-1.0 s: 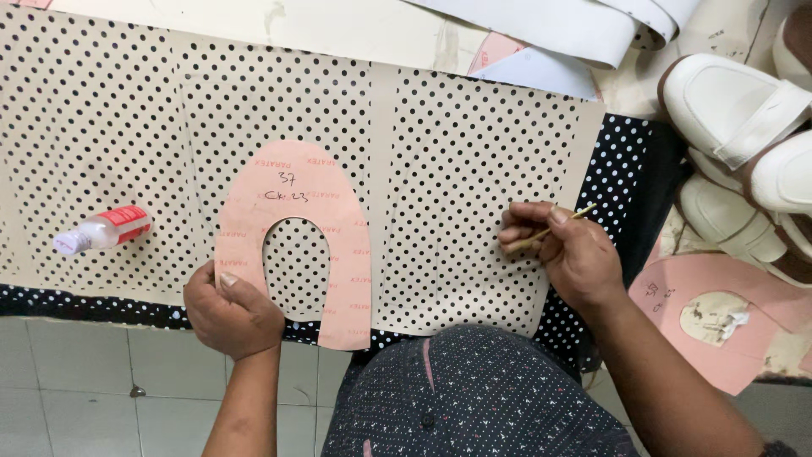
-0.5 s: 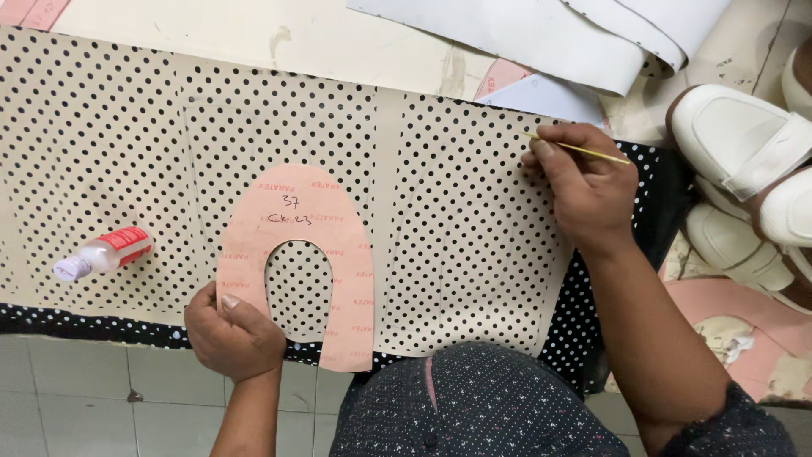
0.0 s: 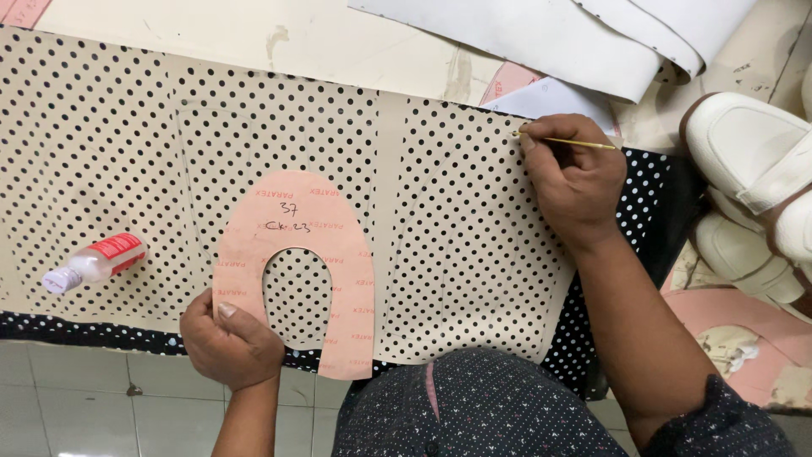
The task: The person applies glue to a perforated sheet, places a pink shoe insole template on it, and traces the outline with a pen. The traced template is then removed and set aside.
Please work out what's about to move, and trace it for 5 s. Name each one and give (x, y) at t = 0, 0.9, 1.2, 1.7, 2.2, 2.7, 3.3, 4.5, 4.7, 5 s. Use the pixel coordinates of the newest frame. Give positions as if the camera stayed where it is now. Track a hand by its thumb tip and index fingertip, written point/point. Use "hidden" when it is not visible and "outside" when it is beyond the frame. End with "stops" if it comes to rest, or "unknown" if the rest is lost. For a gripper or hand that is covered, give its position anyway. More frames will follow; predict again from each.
pink U-shaped shoe template marked 37: (294, 234) (293, 234) (294, 234) (294, 234) (294, 233) (294, 234) (293, 232) (356, 307) (361, 374) (359, 424)
thin gold pen: (567, 141) (553, 142) (552, 144) (560, 141) (561, 144) (557, 143) (673, 219) hidden hidden (437, 447)
left hand: (229, 304)/(213, 297) (228, 304)/(210, 295) (228, 304)/(211, 295) (228, 305)/(212, 297) (228, 303)/(211, 294) (228, 305)/(211, 295) (226, 304)/(210, 293) (282, 360)/(279, 337) (282, 401)/(288, 374) (283, 435)/(294, 406)
right hand: (528, 141)/(532, 132) (519, 144)/(521, 138) (520, 145)/(521, 137) (523, 141)/(526, 132) (528, 145)/(526, 139) (521, 144)/(525, 138) (675, 207)/(639, 212) (515, 409)/(500, 384) (421, 441)/(421, 401) (399, 456)/(432, 428)

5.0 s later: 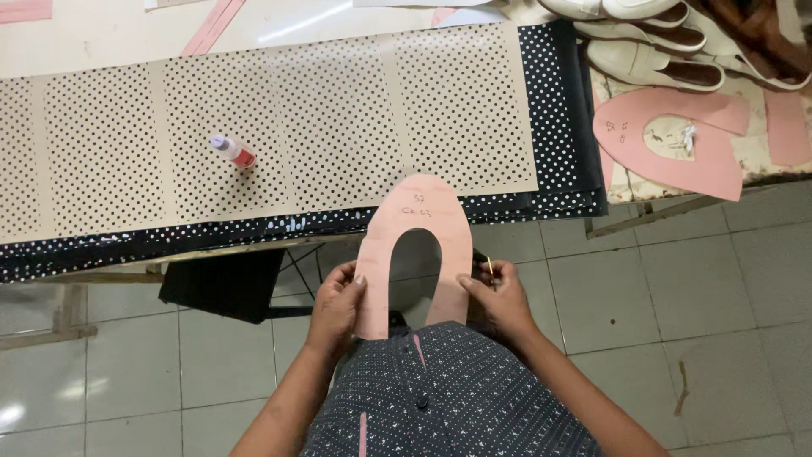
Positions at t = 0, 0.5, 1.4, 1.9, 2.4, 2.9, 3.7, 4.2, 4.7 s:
pink U-shaped shoe template marked 37: (417, 218) (618, 128) (657, 118) (660, 121) (681, 114) (679, 113) (679, 113) (682, 119) (691, 121)
thin gold pen: (490, 265) hidden hidden (655, 185) (669, 186) (590, 152) (550, 118) (558, 132) (558, 132)
small glue bottle with red label: (232, 151) (232, 151) (232, 151) (232, 151) (232, 151) (232, 151) (228, 151) (284, 163) (331, 165)
left hand: (363, 274)/(367, 262) (377, 216)/(366, 204) (350, 182)/(367, 180) (349, 189)/(366, 182) (356, 203)/(374, 202) (280, 184)/(214, 189) (254, 127)/(198, 122) (302, 150)/(289, 148) (355, 161)/(333, 147)
right hand: (460, 275)/(483, 262) (595, 189)/(603, 192) (632, 164)/(640, 169) (634, 162)/(636, 166) (639, 167)/(650, 167) (574, 153)/(590, 136) (540, 113)/(554, 100) (632, 170)/(655, 184) (629, 176)/(625, 183)

